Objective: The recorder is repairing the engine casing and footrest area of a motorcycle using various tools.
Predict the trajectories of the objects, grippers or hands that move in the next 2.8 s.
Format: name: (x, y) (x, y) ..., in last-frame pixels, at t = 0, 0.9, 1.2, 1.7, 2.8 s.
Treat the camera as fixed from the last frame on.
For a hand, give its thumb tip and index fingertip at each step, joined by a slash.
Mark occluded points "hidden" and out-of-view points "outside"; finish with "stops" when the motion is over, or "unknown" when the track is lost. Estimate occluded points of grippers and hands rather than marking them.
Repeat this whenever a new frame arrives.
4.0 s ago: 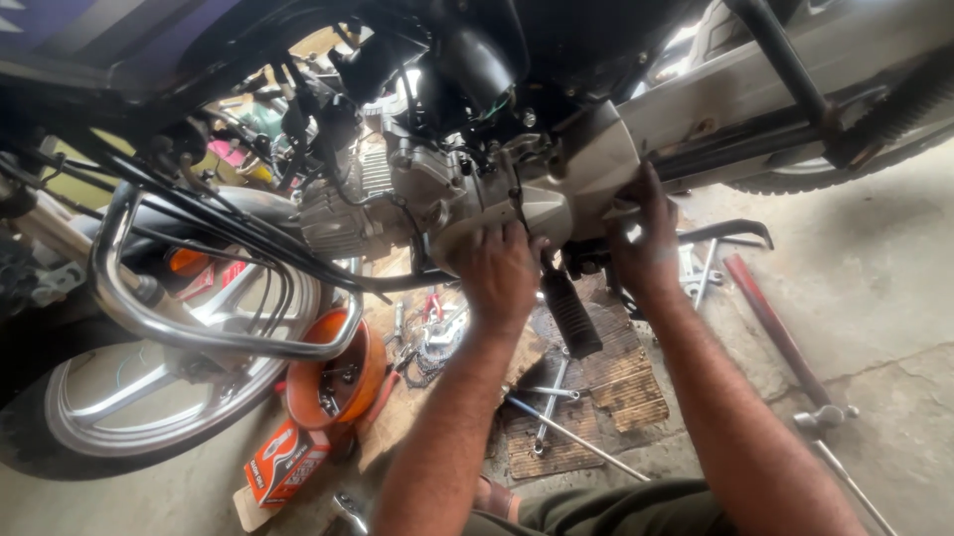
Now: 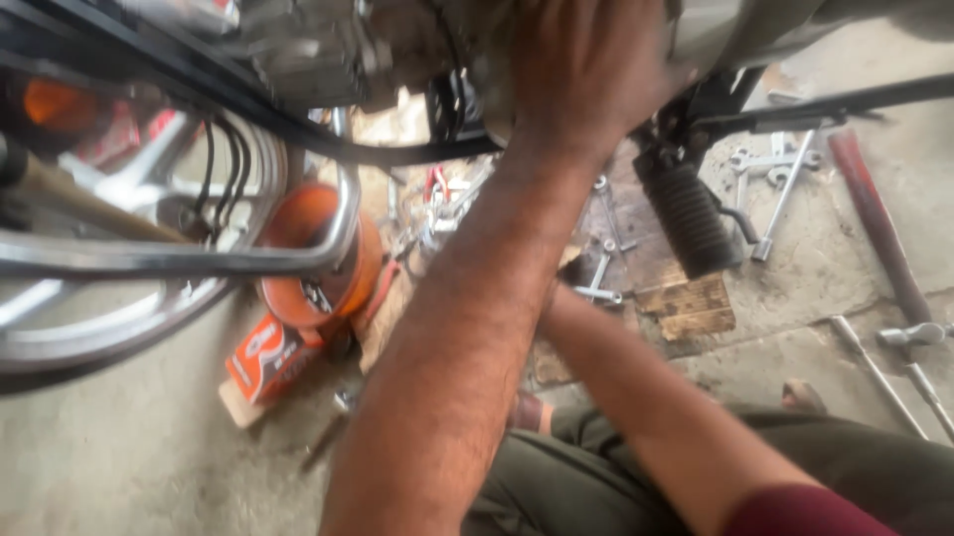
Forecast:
silver Hero engine side cover: (656, 52) (651, 34) (658, 15) (650, 21) (643, 24)
left hand: (696, 69)/outside (672, 69)/outside (686, 75)/outside (678, 73)/outside (665, 73)/outside
right hand: (497, 249)/(497, 240) (666, 199)/(651, 195) (701, 235)/(691, 211) (769, 29)/(778, 14) outside

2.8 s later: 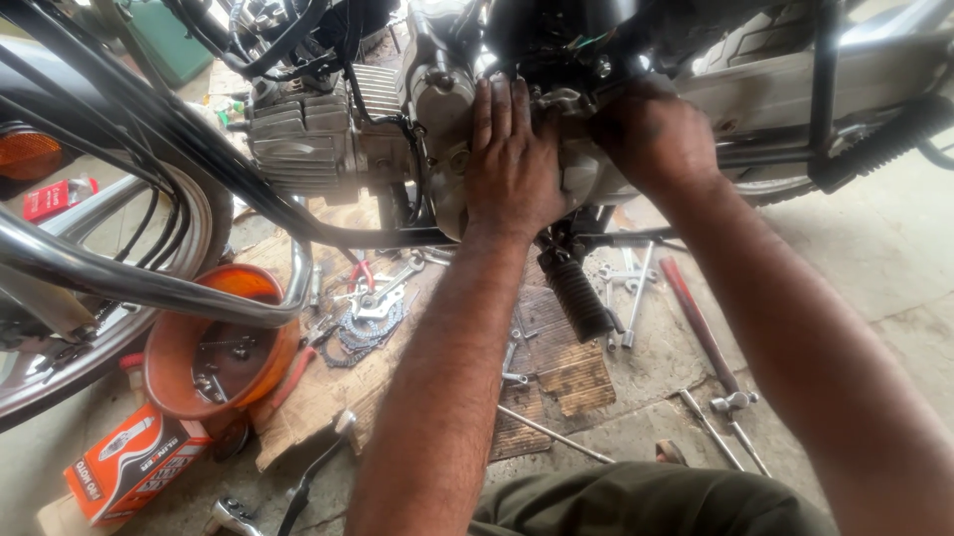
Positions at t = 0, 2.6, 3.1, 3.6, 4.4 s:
silver Hero engine side cover: (563, 161) hidden hidden (564, 202) (594, 168)
right hand: (593, 126)/(609, 120) (584, 204)/(603, 200) (587, 202)/(601, 203) unknown

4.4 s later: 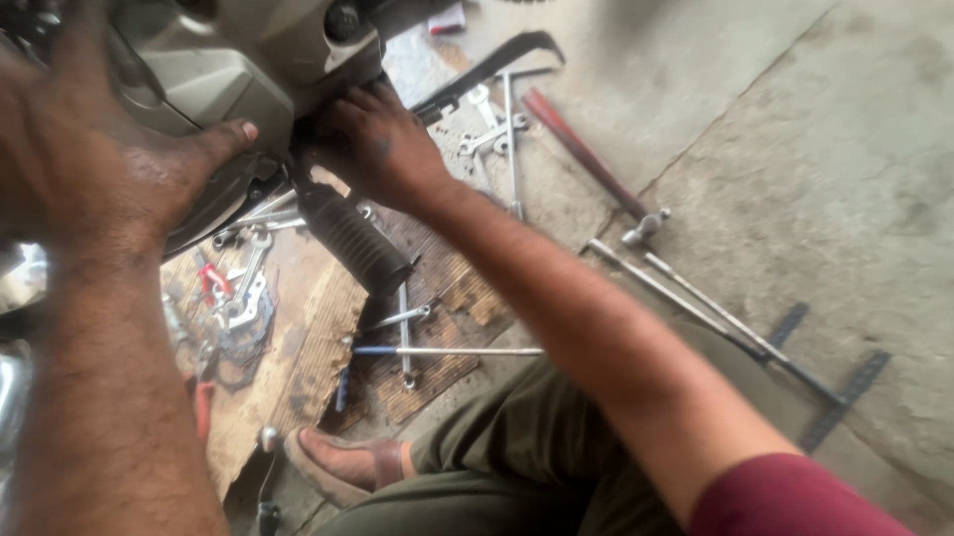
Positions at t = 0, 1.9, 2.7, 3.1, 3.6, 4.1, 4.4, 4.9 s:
T-handle socket wrench with dark blue grip: (440, 351) (554, 335) (585, 417) (437, 217) (264, 285) outside (201, 311) (177, 302)
silver Hero engine side cover: (224, 82) (207, 102) (216, 96) (217, 98) (217, 102) (221, 112) (211, 110) (208, 101)
left hand: (245, 135)/(124, 1) (251, 120)/(121, 35) (271, 136)/(125, 19) (274, 129)/(119, 11) (263, 132)/(119, 14) (270, 149)/(118, 18) (269, 151)/(115, 16) (272, 153)/(127, 24)
right hand: (310, 148)/(326, 121) (643, 320)/(665, 310) (770, 395)/(756, 368) (684, 326)/(672, 252) (473, 372)/(443, 289) outside/(280, 390) (416, 351)/(412, 289) (407, 347)/(471, 291)

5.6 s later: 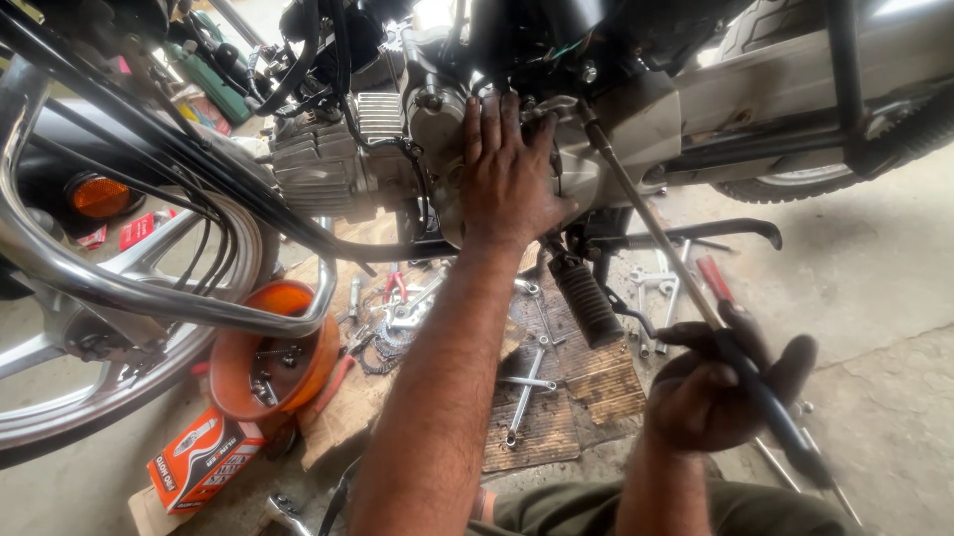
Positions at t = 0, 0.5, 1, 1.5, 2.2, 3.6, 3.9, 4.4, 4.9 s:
T-handle socket wrench with dark blue grip: (678, 268) (675, 263) (672, 266) (662, 272) (708, 261) (684, 265) (681, 270) (682, 275) (667, 276)
left hand: (578, 206)/(551, 109) (578, 204)/(552, 106) (576, 204)/(549, 107) (574, 201)/(546, 98) (566, 177)/(549, 113) (567, 172)/(539, 121) (570, 171)/(541, 121) (563, 177)/(539, 120) (561, 172)/(539, 124)
right hand: (727, 361)/(792, 343) (718, 361)/(771, 351) (719, 361)/(761, 344) (715, 370)/(735, 358) (798, 379)/(832, 293) (763, 399)/(728, 378) (760, 408)/(760, 366) (756, 401)/(736, 371) (757, 381)/(703, 371)

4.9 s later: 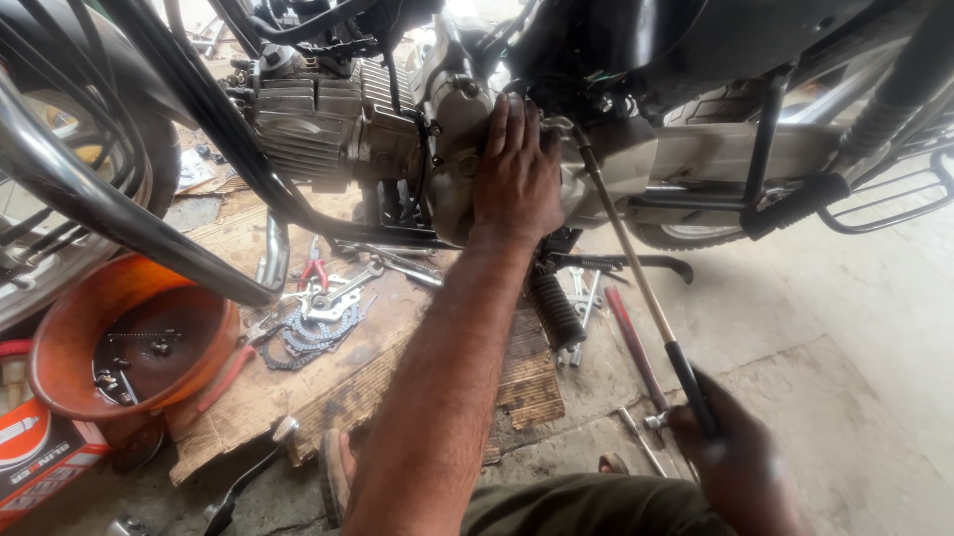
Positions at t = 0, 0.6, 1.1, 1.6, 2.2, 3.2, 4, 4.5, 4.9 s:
right hand: (715, 385)/(659, 377) (692, 403)/(667, 378) (678, 417)/(676, 376) (679, 408)/(690, 373) (679, 431)/(694, 388) (681, 422)/(681, 386) (707, 391)/(659, 375) (678, 406)/(670, 375) (660, 409)/(678, 366)

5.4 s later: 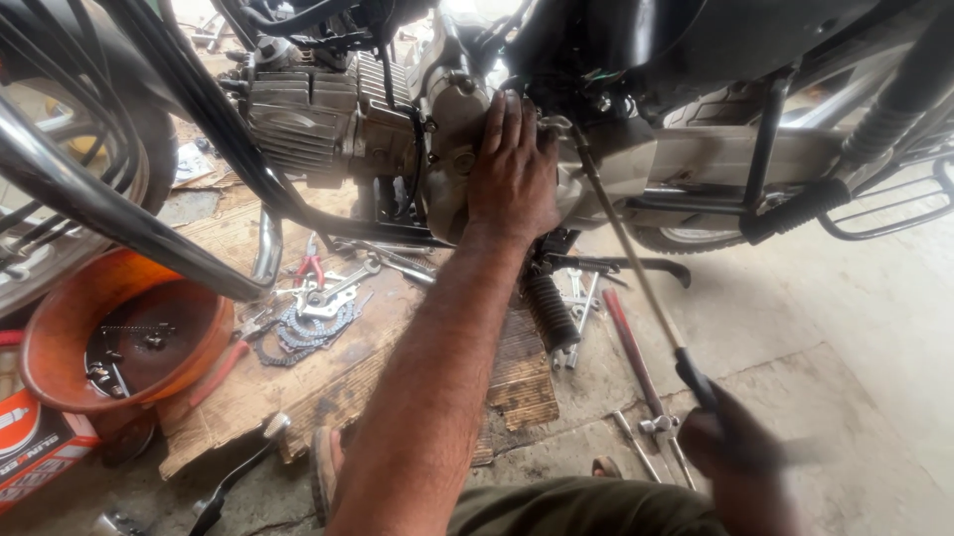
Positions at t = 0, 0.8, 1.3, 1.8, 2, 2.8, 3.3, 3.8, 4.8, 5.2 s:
T-handle socket wrench with dark blue grip: (650, 290) (649, 285) (632, 287) (641, 281) (656, 273) (642, 279) (646, 304) (689, 325) (610, 369) (598, 341)
silver Hero engine side cover: (558, 179) (556, 179) (556, 178) (575, 168) (578, 170) (583, 164) (583, 174) (563, 187) (605, 195) (605, 195)
left hand: (557, 186)/(551, 123) (561, 185)/(550, 126) (564, 191)/(549, 125) (568, 193)/(569, 114) (571, 199)/(572, 116) (573, 205)/(574, 114) (566, 211)/(568, 118) (554, 211)/(563, 118) (588, 283)/(569, 246) (579, 292)/(573, 257)
right hand: (730, 394)/(685, 377) (701, 397)/(653, 370) (657, 400)/(664, 362) (659, 397)/(669, 358) (686, 388)/(658, 364) (677, 388)/(661, 351) (667, 410)/(681, 367) (758, 412)/(675, 374) (627, 464)/(626, 414) (615, 430)/(625, 383)

